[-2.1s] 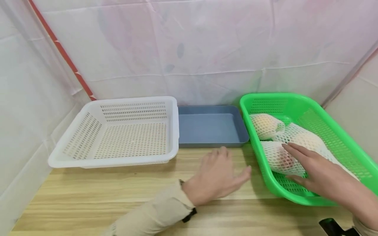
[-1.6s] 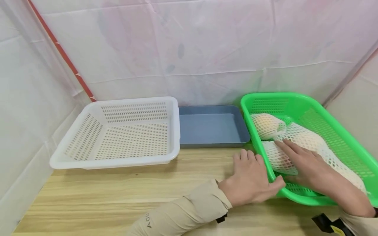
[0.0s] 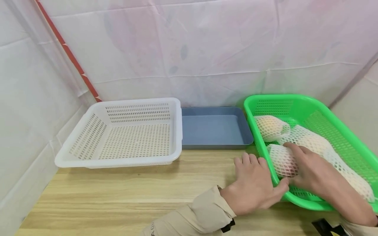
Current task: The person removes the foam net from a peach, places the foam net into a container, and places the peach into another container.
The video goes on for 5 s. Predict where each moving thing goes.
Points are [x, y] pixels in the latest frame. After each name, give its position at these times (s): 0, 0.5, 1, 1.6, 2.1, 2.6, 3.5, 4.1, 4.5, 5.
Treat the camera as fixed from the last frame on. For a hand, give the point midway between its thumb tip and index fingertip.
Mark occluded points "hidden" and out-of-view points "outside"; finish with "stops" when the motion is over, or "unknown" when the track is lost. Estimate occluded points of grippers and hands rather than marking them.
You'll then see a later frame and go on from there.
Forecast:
pink and yellow peach: [287, 162] [288, 159] [291, 157] [280, 153] [237, 171] [218, 184] [218, 178] stops
white foam net: [283, 161] [285, 158] [288, 156] [277, 152] [234, 170] [216, 184] [218, 179] stops
left hand: [280, 176] [268, 168] [260, 166] [233, 160] [204, 173] [195, 184] [192, 181] [202, 174] [206, 174] [205, 178]
right hand: [293, 164] [295, 161] [299, 160] [289, 156] [244, 174] [226, 186] [226, 180] [237, 177] [241, 179] [227, 180]

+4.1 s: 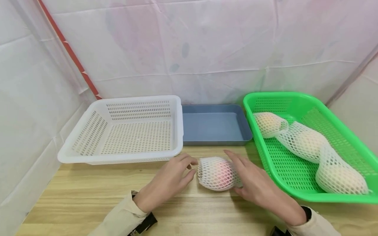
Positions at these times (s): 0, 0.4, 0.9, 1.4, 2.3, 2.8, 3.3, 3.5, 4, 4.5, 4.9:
pink and yellow peach: [217, 174] [217, 174] [218, 174] [220, 171] [209, 167] [207, 169] [205, 169] [205, 169] [204, 168] [203, 167] [202, 166]
white foam net: [219, 174] [219, 173] [218, 174] [220, 170] [213, 167] [212, 168] [211, 167] [211, 167] stops
left hand: [202, 169] [206, 170] [205, 174] [209, 167] [208, 166] [211, 167] [210, 166] [211, 166] [210, 167] [209, 166] [206, 164]
right hand: [236, 173] [240, 174] [227, 176] [229, 174] [233, 170] [231, 171] [234, 170] [235, 170] [237, 168] [240, 167] [241, 165]

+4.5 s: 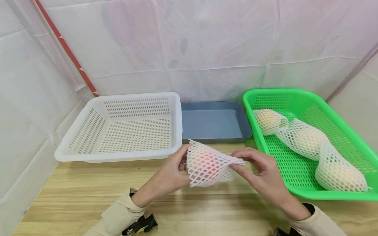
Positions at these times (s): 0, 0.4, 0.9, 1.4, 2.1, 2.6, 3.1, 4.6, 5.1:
pink and yellow peach: [203, 166] [201, 165] [200, 164] [199, 162] [198, 161] [196, 160] [195, 158] [182, 146] [171, 139]
white foam net: [211, 165] [212, 163] [213, 163] [214, 162] [215, 161] [215, 161] [216, 160] [225, 149] [235, 139]
left hand: [208, 164] [206, 162] [203, 162] [202, 161] [201, 159] [200, 157] [200, 155] [186, 143] [175, 135]
right hand: [239, 165] [241, 164] [243, 163] [244, 162] [244, 161] [244, 160] [245, 160] [258, 150] [249, 151]

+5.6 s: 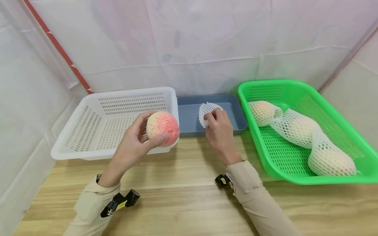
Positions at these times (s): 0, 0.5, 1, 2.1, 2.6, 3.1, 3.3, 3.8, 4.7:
pink and yellow peach: [162, 129] [160, 127] [152, 128] [158, 136] [159, 136] [151, 137] stops
left hand: [167, 126] [165, 124] [159, 125] [159, 133] [159, 131] [157, 130] [157, 129] [157, 130] [160, 125]
right hand: [216, 122] [196, 118] [181, 127] stops

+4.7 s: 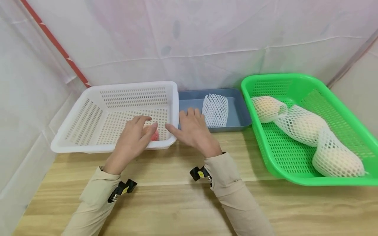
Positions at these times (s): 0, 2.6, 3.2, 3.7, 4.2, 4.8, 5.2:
pink and yellow peach: [338, 162] hidden hidden [324, 142] [323, 134] [295, 129] [282, 134]
white foam net: [335, 157] hidden hidden [322, 136] [318, 126] [289, 121] [274, 130]
left hand: [158, 122] [279, 158] [282, 158] [272, 148] [235, 139] [213, 141] [205, 146]

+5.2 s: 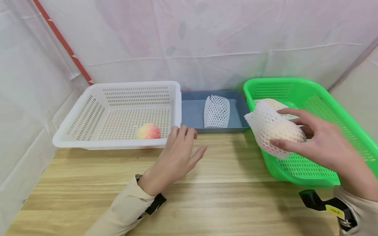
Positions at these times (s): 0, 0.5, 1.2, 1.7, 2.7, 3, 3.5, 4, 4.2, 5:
pink and yellow peach: [284, 136] [263, 142] [222, 162] [236, 161] [225, 157] [224, 144] [216, 141] [205, 142] [204, 142] [196, 138]
white foam net: [276, 131] [256, 140] [214, 162] [229, 157] [218, 156] [217, 143] [209, 144] [203, 146] [202, 146] [197, 141]
left hand: [207, 146] [205, 153] [189, 161] [192, 159] [203, 155] [204, 147] [205, 148] [208, 145] [208, 146] [201, 142]
right hand: [286, 128] [262, 142] [225, 166] [234, 162] [233, 158] [231, 147] [223, 141] [216, 146] [216, 145] [225, 140]

